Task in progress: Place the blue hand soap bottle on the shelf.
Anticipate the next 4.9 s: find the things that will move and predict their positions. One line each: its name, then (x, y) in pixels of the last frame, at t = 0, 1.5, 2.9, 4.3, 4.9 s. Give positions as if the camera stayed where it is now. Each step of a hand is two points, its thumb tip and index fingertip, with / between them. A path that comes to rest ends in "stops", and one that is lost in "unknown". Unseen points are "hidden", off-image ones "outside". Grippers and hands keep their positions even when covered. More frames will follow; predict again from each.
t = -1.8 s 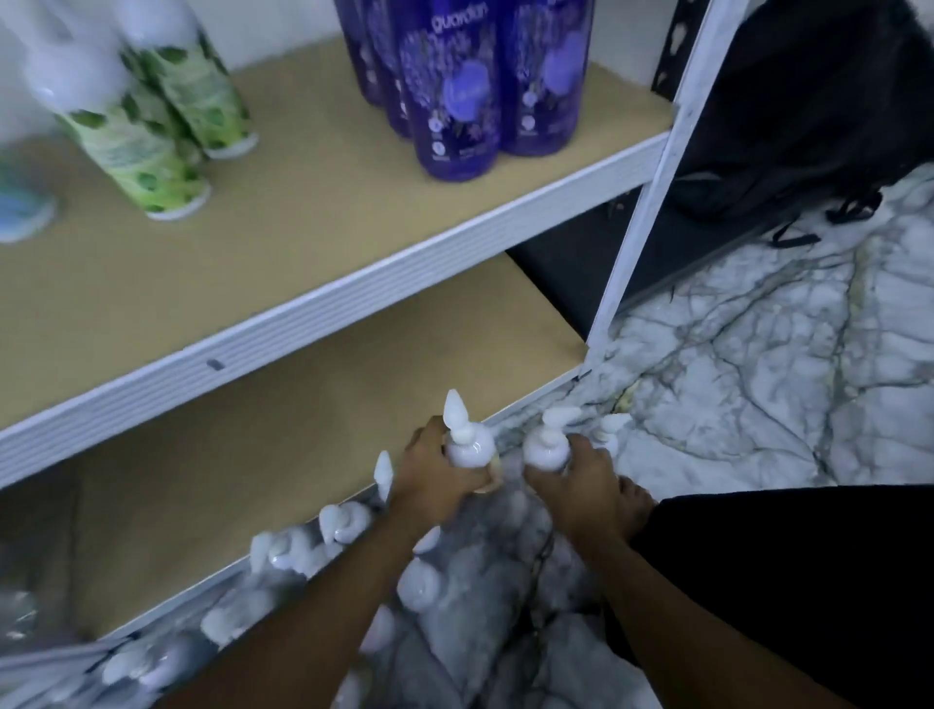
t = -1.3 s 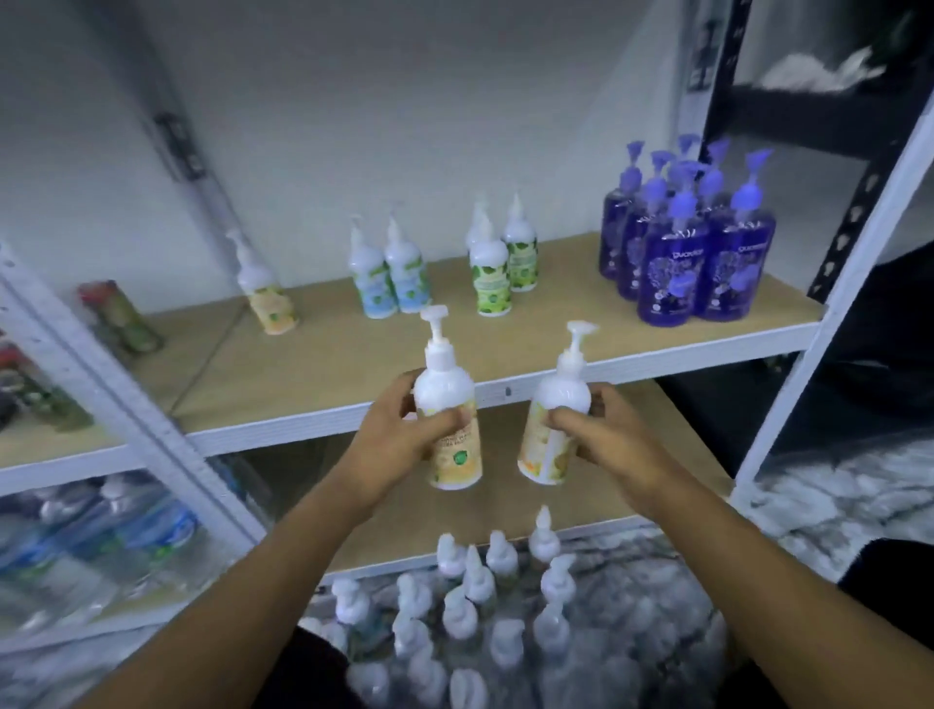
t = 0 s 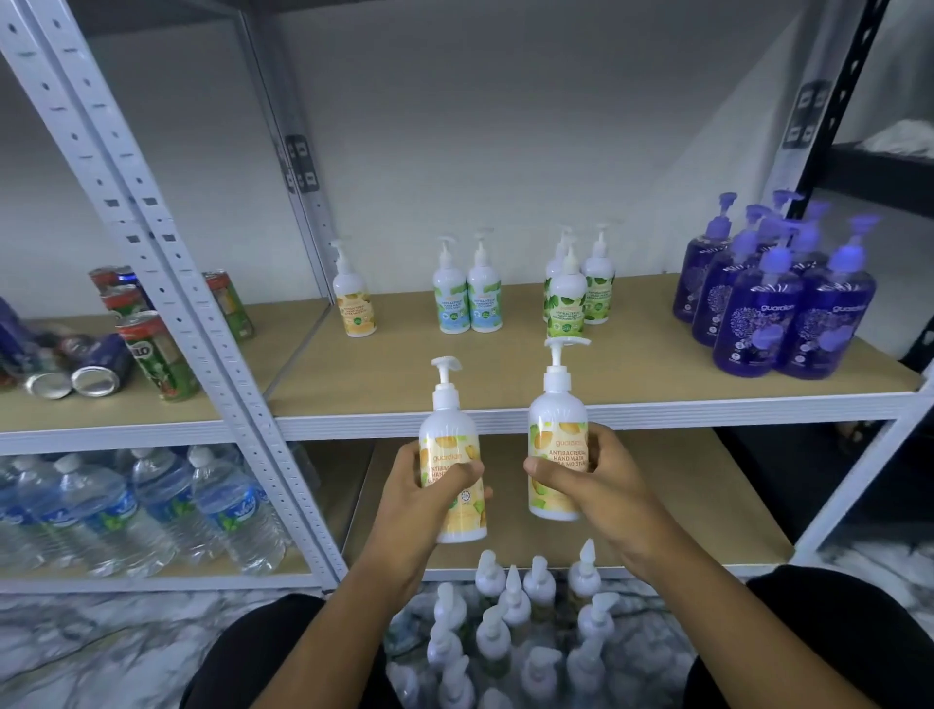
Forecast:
orange-label hand soap bottle: (452, 471) (329, 356) (330, 351) (351, 339) (350, 318)
orange-label hand soap bottle: (558, 453) (388, 336) (384, 299) stops
left hand: (478, 471)/(457, 451) (343, 353)/(318, 349) (345, 347)/(321, 345) (362, 359)/(335, 352) (358, 338)/(339, 337)
right hand: (527, 463)/(550, 434) (369, 366)/(404, 326) (376, 331)/(400, 310) (394, 377)/(413, 357) (393, 376)/(412, 358)

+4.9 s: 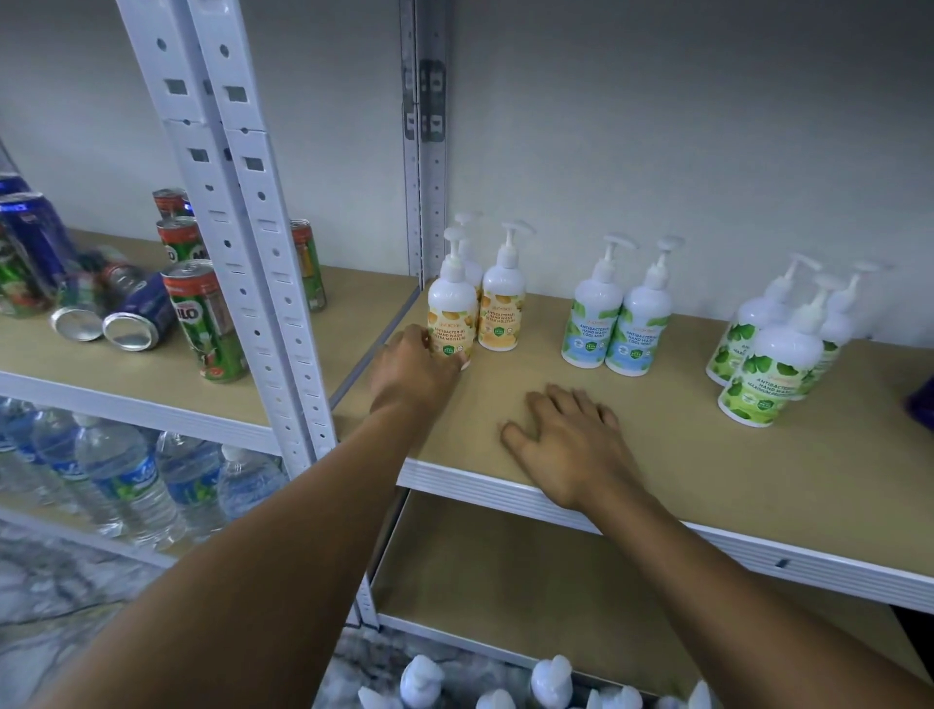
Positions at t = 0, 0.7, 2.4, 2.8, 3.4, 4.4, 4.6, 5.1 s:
orange-label hand soap bottle: (452, 317) (451, 313) (434, 312) stops
blue-label hand soap bottle: hidden hidden outside outside outside (807, 693) (723, 694) (710, 652)
blue-label hand soap bottle: hidden hidden outside outside outside outside outside (873, 687)
left hand: (465, 350)/(436, 341) (461, 347)/(433, 337) outside unknown
right hand: (508, 420)/(529, 392) (507, 419)/(529, 392) outside outside outside outside outside/(917, 602) (829, 679)/(830, 639)

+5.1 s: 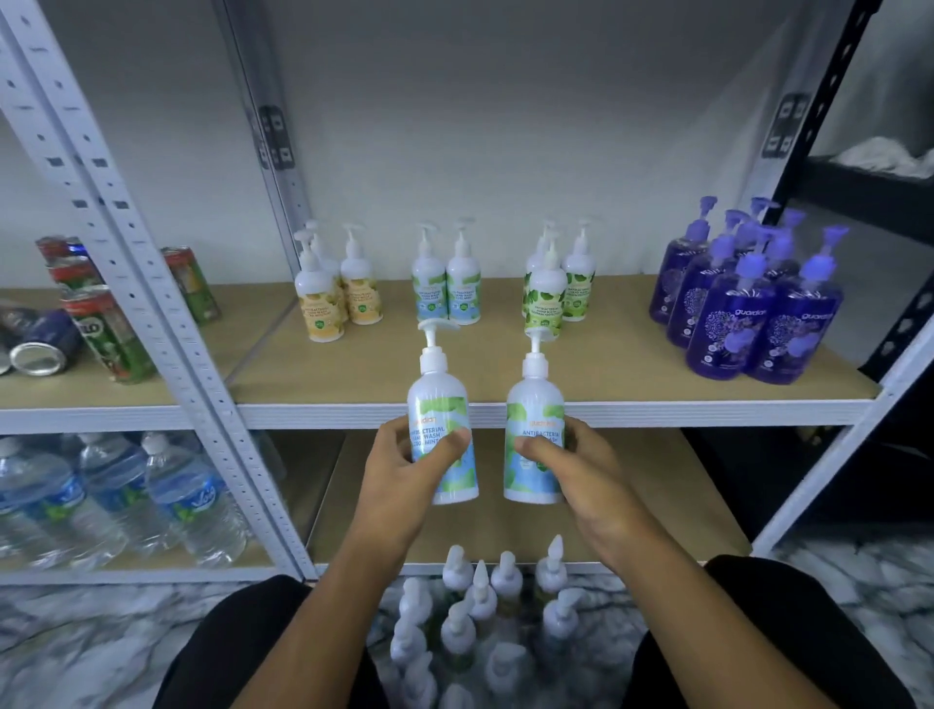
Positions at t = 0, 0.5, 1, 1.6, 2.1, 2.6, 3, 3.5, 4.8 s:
blue-label hand soap bottle: (441, 436) (427, 431) (400, 344) (397, 348) (397, 349) (394, 349) (396, 350) (402, 343) (428, 319)
blue-label hand soap bottle: (534, 439) (536, 425) (492, 342) (477, 341) (469, 318) (467, 310) (469, 307) (465, 314) (465, 314)
left hand: (470, 435)/(439, 423) (458, 429)/(418, 409) (423, 330)/(396, 333) (417, 331)/(389, 337) (415, 328)/(387, 338) (411, 326)/(384, 338) (411, 326)/(386, 338) (420, 329)/(390, 327) (437, 345)/(412, 331)
right hand: (517, 442)/(524, 426) (515, 430)/(531, 405) (469, 344)/(488, 315) (448, 373)/(478, 328) (450, 344)/(475, 320) (449, 333)/(471, 312) (451, 331)/(471, 311) (464, 355)/(482, 334) (474, 374)/(488, 360)

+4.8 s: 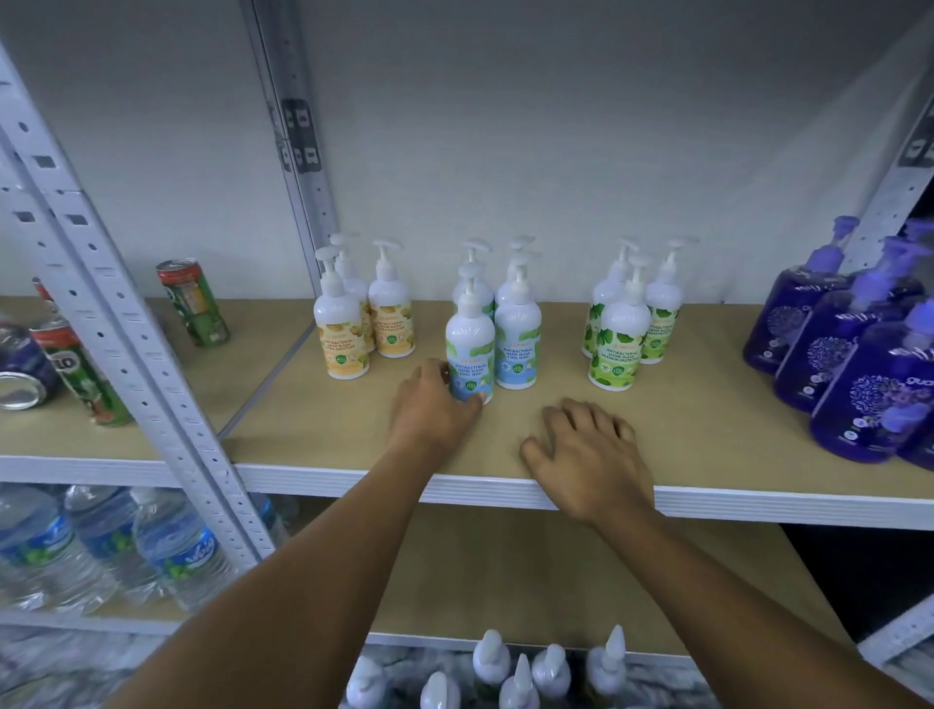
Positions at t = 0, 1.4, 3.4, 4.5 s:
blue-label hand soap bottle: hidden outside outside (488, 604)
blue-label hand soap bottle: hidden outside outside (657, 605)
left hand: (483, 394)/(452, 373) (486, 457)/(461, 437) outside (525, 610)/(472, 561)
right hand: (530, 437)/(546, 414) (547, 470)/(556, 443) outside (612, 577)/(601, 546)

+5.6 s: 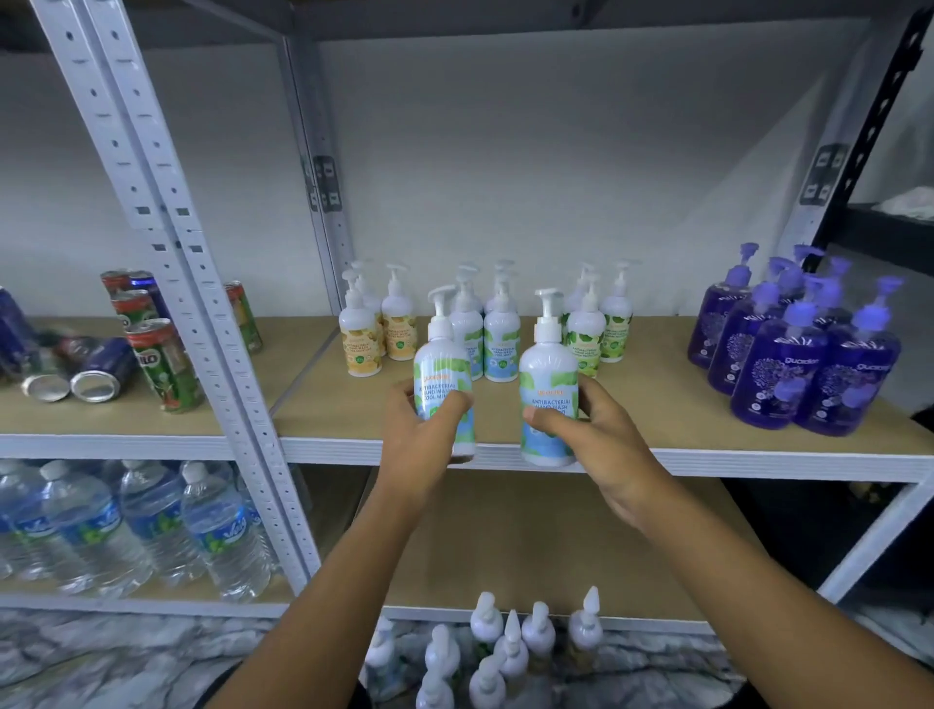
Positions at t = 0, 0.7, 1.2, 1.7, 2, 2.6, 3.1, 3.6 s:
blue-label hand soap bottle: (444, 398) (440, 387) (431, 393) (430, 394) (430, 394) (452, 387) (458, 396) (462, 367)
blue-label hand soap bottle: (549, 402) (510, 387) (503, 370) stops
left hand: (469, 396)/(437, 382) (456, 380)/(431, 376) (449, 383)/(425, 383) (448, 383)/(422, 384) (448, 385)/(422, 384) (472, 392)/(437, 363) (474, 427)/(440, 398) (475, 393)/(445, 375)
right hand: (528, 414)/(537, 384) (488, 416)/(521, 366) (485, 400)/(512, 375) (486, 393)/(510, 371) (485, 392)/(510, 371) (514, 415)/(535, 392) stops

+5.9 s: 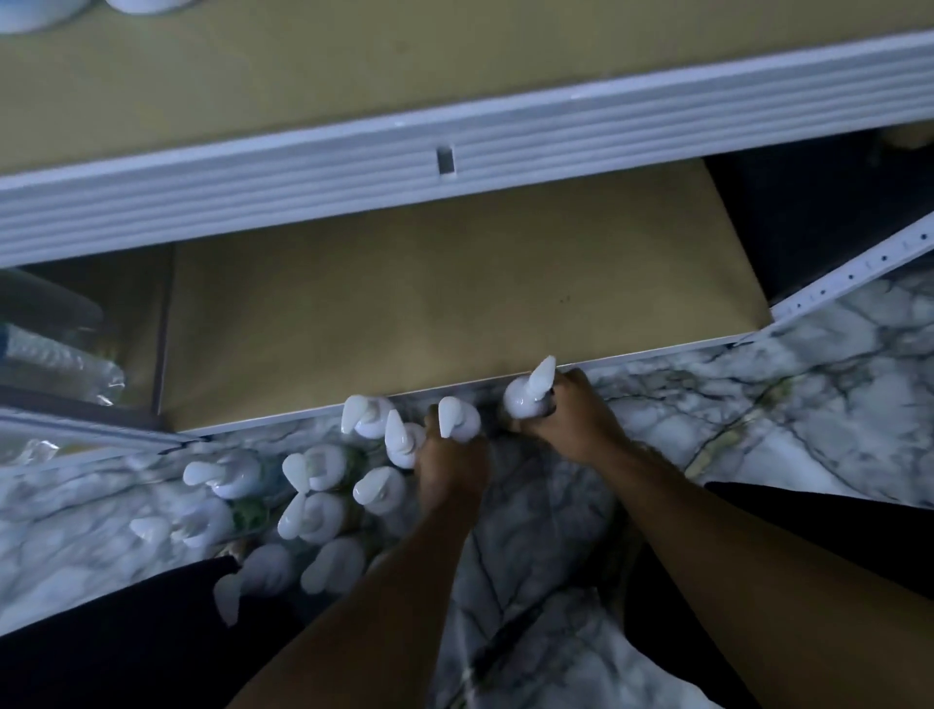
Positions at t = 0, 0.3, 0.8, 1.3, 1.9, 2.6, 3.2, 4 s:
orange-label hand soap bottle: (461, 424) (471, 423) hidden hidden hidden hidden outside outside
orange-label hand soap bottle: (527, 399) (588, 406) (13, 585) hidden hidden hidden outside outside
left hand: (476, 440)/(449, 426) (504, 442)/(463, 427) unknown
right hand: (512, 422)/(528, 394) (564, 432)/(580, 373) (30, 488)/(101, 253) unknown

